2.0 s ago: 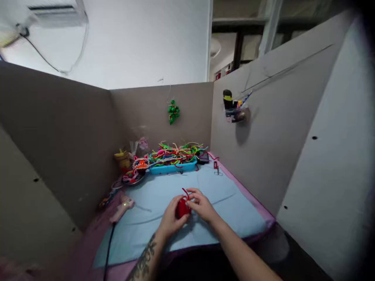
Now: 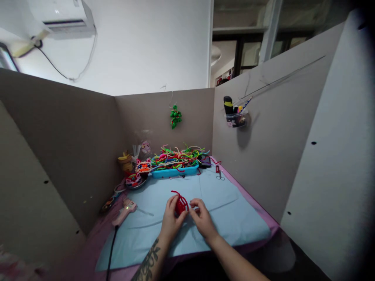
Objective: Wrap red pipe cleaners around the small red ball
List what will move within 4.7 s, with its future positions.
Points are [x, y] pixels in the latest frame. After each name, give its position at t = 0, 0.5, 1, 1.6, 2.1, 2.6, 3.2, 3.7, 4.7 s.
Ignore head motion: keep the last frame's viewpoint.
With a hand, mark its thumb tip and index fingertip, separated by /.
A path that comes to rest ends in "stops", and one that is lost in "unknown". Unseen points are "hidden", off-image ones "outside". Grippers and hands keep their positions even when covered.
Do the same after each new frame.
red pipe-cleaner ball: [181, 206] [185, 205] [189, 206] [190, 206] [190, 207] [186, 213] [186, 211] [187, 200] [180, 201]
left hand: [183, 211]/[179, 196] [185, 212]/[184, 198] [184, 214]/[187, 201] [186, 214]/[189, 202] [186, 213]/[190, 205] [191, 223]/[187, 200] [188, 220]/[186, 201] [182, 209]/[178, 193] [180, 205]/[180, 199]
right hand: [191, 208]/[189, 205] [189, 209]/[190, 213] [187, 212]/[187, 215] [188, 211]/[190, 215] [187, 213]/[188, 215] [191, 216]/[192, 215] [190, 208]/[188, 208] [190, 198]/[190, 200] [189, 201]/[188, 205]

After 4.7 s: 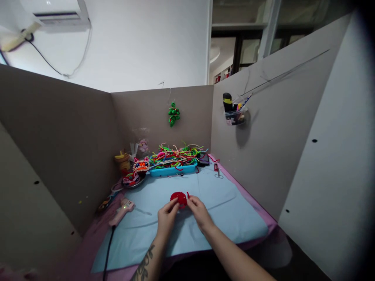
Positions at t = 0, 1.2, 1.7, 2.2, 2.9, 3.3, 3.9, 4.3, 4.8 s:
right hand: [187, 200]/[186, 205] [184, 206]/[187, 206] [187, 206]/[186, 206] [185, 206]/[186, 207] [187, 205]/[184, 206] [189, 207]/[184, 204] [185, 208]/[182, 210] [184, 208]/[181, 212] [187, 203]/[186, 205]

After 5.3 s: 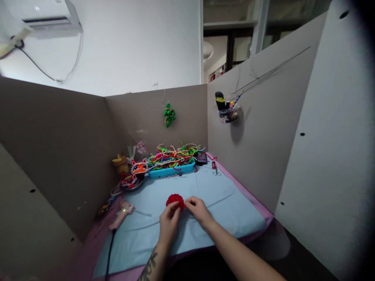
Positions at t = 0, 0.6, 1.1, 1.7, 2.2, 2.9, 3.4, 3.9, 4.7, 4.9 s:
left hand: [179, 208]/[179, 203] [180, 209]/[180, 204] [180, 208]/[179, 203] [179, 207]/[180, 202] [180, 208]/[180, 202] [181, 210]/[181, 202] [178, 206]/[170, 194] [177, 206]/[172, 198] stops
right hand: [184, 202]/[185, 206] [182, 202]/[183, 207] [183, 205]/[178, 202] [184, 206]/[184, 206] [190, 199]/[192, 203] [185, 204]/[186, 203] [184, 206]/[185, 208] [186, 202]/[184, 205] [185, 204]/[186, 203] [184, 205]/[185, 207]

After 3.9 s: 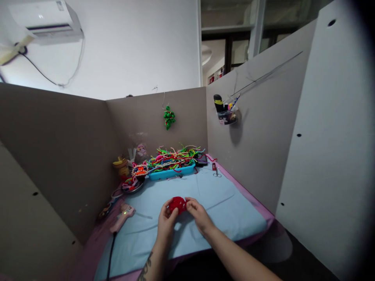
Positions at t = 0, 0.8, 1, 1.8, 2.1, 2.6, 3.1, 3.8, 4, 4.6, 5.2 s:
left hand: [177, 208]/[173, 200] [178, 210]/[174, 201] [178, 212]/[173, 202] [177, 207]/[169, 200] [175, 206]/[168, 199] [179, 209]/[173, 201] [177, 207]/[166, 199] [176, 208]/[168, 200] [177, 208]/[170, 200] [178, 209]/[169, 201] [172, 206]/[164, 200]
right hand: [187, 204]/[185, 207] [186, 205]/[187, 205] [185, 207]/[186, 209] [189, 203]/[190, 207] [186, 205]/[187, 209] [185, 209]/[181, 211] [184, 210]/[181, 212] [183, 210]/[181, 211] [183, 209]/[182, 211] [185, 208]/[184, 211] [182, 212]/[180, 213]

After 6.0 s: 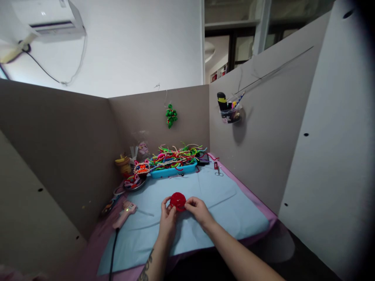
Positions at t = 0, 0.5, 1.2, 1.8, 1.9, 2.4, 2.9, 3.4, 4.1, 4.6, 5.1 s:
red pipe-cleaner ball: [178, 202] [178, 203] [186, 202] [185, 204] [185, 203] [183, 201] [183, 201] [182, 201] [184, 203] [181, 201] [186, 197]
left hand: [177, 205]/[170, 198] [177, 204]/[172, 198] [183, 209]/[181, 203] [186, 211]/[184, 192] [185, 211]/[185, 193] [183, 209]/[181, 193] [183, 208]/[180, 193] [183, 209]/[180, 193] [185, 211]/[182, 194] [182, 207]/[178, 192] [183, 205]/[175, 191]
right hand: [185, 204]/[187, 206] [185, 204]/[187, 207] [193, 205]/[193, 210] [190, 209]/[189, 213] [189, 208]/[188, 212] [190, 205]/[186, 205] [188, 205]/[184, 205] [188, 207]/[185, 207] [189, 206]/[184, 208] [190, 204]/[184, 203] [192, 198]/[191, 202]

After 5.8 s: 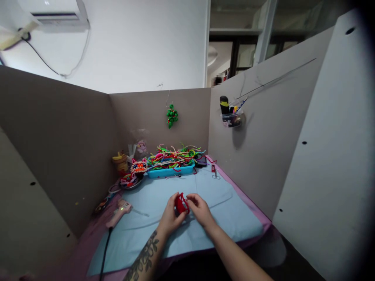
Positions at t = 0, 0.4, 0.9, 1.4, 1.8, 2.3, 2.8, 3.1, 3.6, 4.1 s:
red pipe-cleaner ball: [181, 205] [183, 206] [189, 201] [183, 199] [179, 209] [172, 195] stops
left hand: [184, 212]/[179, 194] [183, 215]/[185, 199] [176, 197]/[168, 189] [178, 202]/[168, 190] [173, 199]/[171, 190] [161, 193]/[159, 187] [158, 196]/[155, 192] [168, 208]/[175, 202] [170, 213]/[177, 202] [171, 212]/[176, 203]
right hand: [188, 201]/[186, 199] [186, 202]/[188, 207] [192, 196]/[189, 193] [189, 198]/[189, 199] [188, 199]/[186, 196] [185, 189]/[184, 185] [180, 191]/[177, 187] [176, 196]/[167, 190] [176, 196]/[168, 191] [176, 199]/[167, 194]

